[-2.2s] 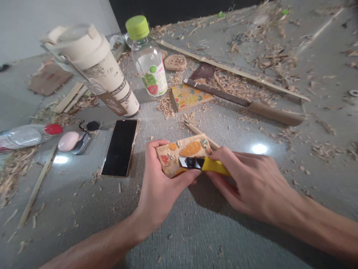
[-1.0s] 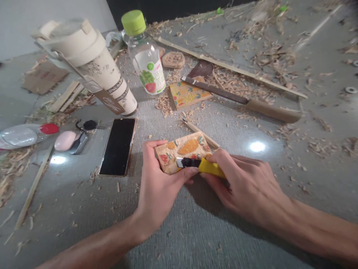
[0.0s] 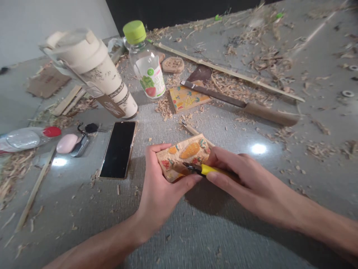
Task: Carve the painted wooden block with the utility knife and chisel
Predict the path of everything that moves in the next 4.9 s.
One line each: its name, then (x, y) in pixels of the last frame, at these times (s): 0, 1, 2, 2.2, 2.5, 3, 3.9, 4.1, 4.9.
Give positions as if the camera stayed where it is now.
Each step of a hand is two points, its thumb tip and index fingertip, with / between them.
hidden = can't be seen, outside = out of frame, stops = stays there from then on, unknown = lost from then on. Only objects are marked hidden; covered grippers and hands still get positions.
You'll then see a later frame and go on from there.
yellow and black utility knife: (209, 171) (207, 171) (204, 168) (204, 167) (207, 170) (208, 163) (206, 167) (207, 166) (213, 156)
left hand: (202, 174)/(168, 149) (202, 176)/(169, 148) (197, 166)/(166, 151) (197, 166)/(166, 151) (200, 171)/(166, 149) (198, 166)/(166, 151) (196, 166)/(168, 153) (199, 171)/(170, 152) (162, 147)/(169, 139)
right hand: (204, 171)/(211, 176) (208, 175)/(209, 170) (203, 172)/(211, 173) (202, 172)/(209, 169) (208, 174)/(210, 170) (206, 167)/(211, 163) (207, 171)/(212, 171) (208, 170)/(210, 166) (211, 159)/(215, 159)

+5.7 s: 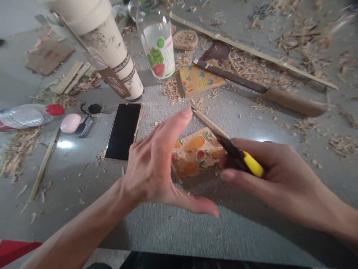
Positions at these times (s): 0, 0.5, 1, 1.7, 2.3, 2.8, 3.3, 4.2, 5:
painted wooden block with carved carrot pattern: (195, 155) (195, 155) (195, 155) (195, 152) (197, 149) (185, 132) (185, 131) (198, 141) (199, 139)
yellow and black utility knife: (244, 159) (219, 184) (220, 189) (283, 122) (259, 123) (261, 125) (260, 121) (259, 126) (259, 125)
right hand: (212, 172)/(225, 172) (203, 206)/(214, 213) (202, 207)/(220, 217) (230, 145)/(266, 154) (230, 136)/(246, 141) (233, 128)/(244, 140) (231, 130)/(244, 140) (230, 136)/(240, 142) (228, 135)/(242, 141)

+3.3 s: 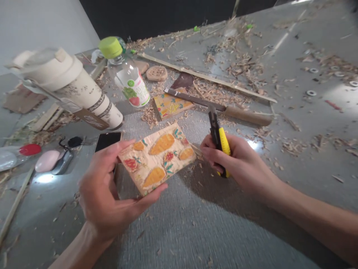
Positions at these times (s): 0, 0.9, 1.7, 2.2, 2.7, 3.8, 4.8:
painted wooden block with carved carrot pattern: (158, 158) (170, 165) (170, 164) (169, 164) (166, 171) (176, 193) (158, 198)
yellow and black utility knife: (219, 140) (218, 144) (218, 144) (218, 144) (209, 152) (203, 174) (197, 181)
left hand: (161, 184)/(126, 143) (172, 191)/(133, 144) (159, 197)/(152, 150) (158, 193)/(148, 144) (158, 166)/(147, 151) (185, 183)/(169, 159) (190, 194)/(152, 186)
right hand: (199, 150)/(212, 157) (198, 156)/(209, 159) (195, 156)/(211, 158) (194, 158)/(211, 157) (189, 167)/(202, 170) (181, 196)/(195, 191) (190, 198)/(206, 186)

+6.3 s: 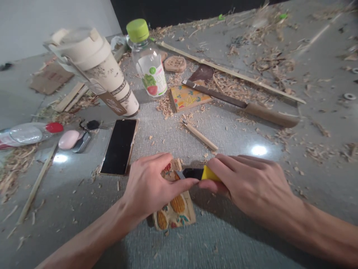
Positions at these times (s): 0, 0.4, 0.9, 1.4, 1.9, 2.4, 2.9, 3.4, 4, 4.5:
painted wooden block with carved carrot pattern: (173, 194) (168, 192) (170, 188) (170, 195) (167, 201) (176, 184) (177, 182) (177, 181) (179, 159) (184, 152)
yellow and black utility knife: (208, 174) (224, 152) (209, 174) (208, 174) (214, 157) (222, 151) (217, 174) (219, 177) (228, 166) (243, 156)
left hand: (198, 178)/(163, 179) (197, 181)/(163, 176) (200, 186)/(164, 176) (195, 179)/(163, 178) (183, 168)/(157, 179) (184, 169)/(166, 172) (185, 176)/(171, 178) (184, 177)/(169, 178) (184, 156)/(180, 151) (179, 146)/(178, 142)
right hand: (200, 183)/(219, 180) (215, 161)/(234, 163) (202, 183)/(218, 180) (202, 182)/(219, 178) (209, 163)/(228, 165) (213, 157)/(233, 162) (209, 183)/(227, 184) (210, 190)/(227, 189) (220, 178)/(240, 178) (236, 165)/(250, 169)

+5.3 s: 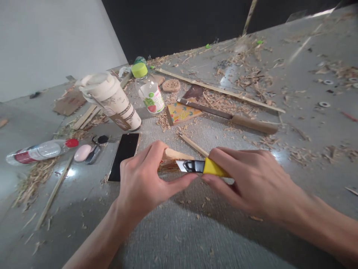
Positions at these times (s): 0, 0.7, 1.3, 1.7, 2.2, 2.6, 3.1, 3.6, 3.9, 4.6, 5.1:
painted wooden block with carved carrot pattern: (172, 162) (172, 163) (172, 166) (171, 164) (169, 165) (171, 166) (172, 168) (171, 169) (169, 168) (170, 172) (170, 169)
yellow and black utility knife: (210, 167) (209, 167) (211, 169) (208, 168) (213, 169) (211, 173) (214, 174) (210, 172) (207, 171) (210, 161) (208, 173)
left hand: (193, 169)/(169, 162) (196, 170)/(171, 162) (202, 175)/(169, 172) (195, 168)/(163, 175) (181, 164)/(164, 170) (177, 164)/(167, 170) (179, 164)/(170, 170) (200, 174)/(167, 176) (196, 173)/(163, 178) (183, 168)/(160, 175) (177, 165)/(165, 174)
right hand: (202, 174)/(221, 175) (206, 171)/(220, 176) (209, 174)/(221, 178) (207, 169)/(219, 174) (209, 173)/(223, 181) (208, 178)/(220, 185) (210, 179)/(225, 187) (207, 177)/(220, 181) (205, 172)/(217, 178) (205, 168)/(218, 174) (205, 180)/(216, 185)

